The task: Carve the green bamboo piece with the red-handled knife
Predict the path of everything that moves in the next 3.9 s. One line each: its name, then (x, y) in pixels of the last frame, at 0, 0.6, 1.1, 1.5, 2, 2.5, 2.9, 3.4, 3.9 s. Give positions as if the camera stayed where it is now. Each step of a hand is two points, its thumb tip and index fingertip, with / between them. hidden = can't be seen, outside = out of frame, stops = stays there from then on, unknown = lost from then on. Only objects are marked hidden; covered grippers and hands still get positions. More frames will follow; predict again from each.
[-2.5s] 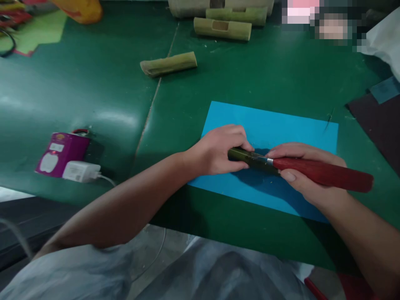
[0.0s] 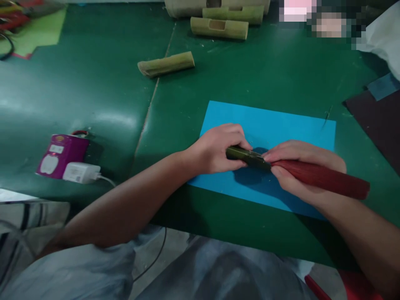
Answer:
red-handled carving knife: (311, 174) (312, 171) (311, 171) (309, 171) (309, 171) (308, 171) (307, 175) (332, 181) (335, 179)
right hand: (268, 165)/(262, 165) (268, 167)/(267, 157) (269, 168)/(266, 159) (265, 169)/(261, 161) (265, 169)/(263, 160) (264, 170)/(261, 161) (265, 168)/(260, 167) (280, 165)/(280, 171) (285, 162)/(282, 168)

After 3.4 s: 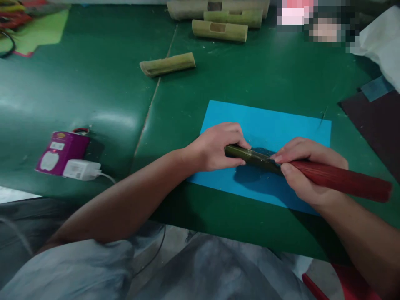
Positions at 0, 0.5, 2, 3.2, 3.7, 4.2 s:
red-handled carving knife: (326, 176) (329, 174) (338, 173) (319, 176) (333, 177) (325, 180)
right hand: (277, 162)/(277, 167) (282, 159)/(279, 165) (283, 158)/(280, 163) (272, 161)/(269, 167) (282, 160)/(277, 167) (277, 161)/(273, 169)

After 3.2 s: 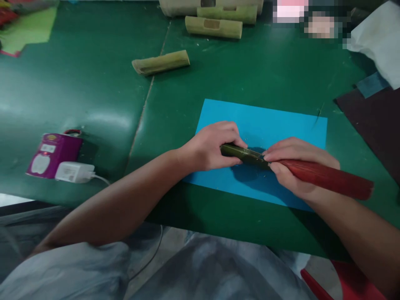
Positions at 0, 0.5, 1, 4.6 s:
thin dark green bamboo piece: (252, 157) (253, 158) (252, 158) (262, 165)
red-handled carving knife: (314, 173) (328, 174) (320, 178) hidden
right hand: (268, 160)/(265, 165) (277, 158)/(272, 165) (273, 160)/(268, 167) unknown

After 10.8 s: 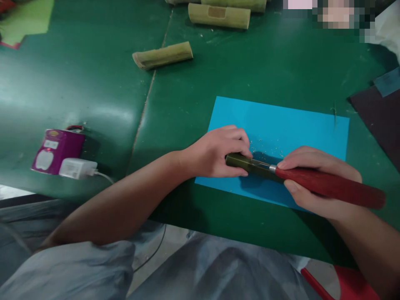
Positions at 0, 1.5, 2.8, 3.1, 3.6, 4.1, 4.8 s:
red-handled carving knife: (321, 183) (319, 183) (315, 181) (318, 184) (313, 182) (314, 182) (323, 182)

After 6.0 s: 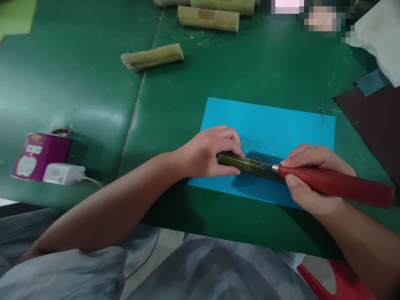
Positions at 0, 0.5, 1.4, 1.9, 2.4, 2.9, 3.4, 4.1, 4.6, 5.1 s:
red-handled carving knife: (325, 181) (315, 180) (307, 180) (323, 188) (313, 182) (304, 179) (302, 180) (303, 181) (326, 189) (331, 188)
right hand: (281, 174)/(284, 171) (275, 173)/(276, 169) (261, 171)/(262, 170) (269, 173)/(274, 177) (265, 172)/(267, 171) (260, 173)/(259, 168) (257, 174)/(257, 169) (258, 171)/(259, 170) (271, 173)/(274, 177) (276, 173)/(279, 177)

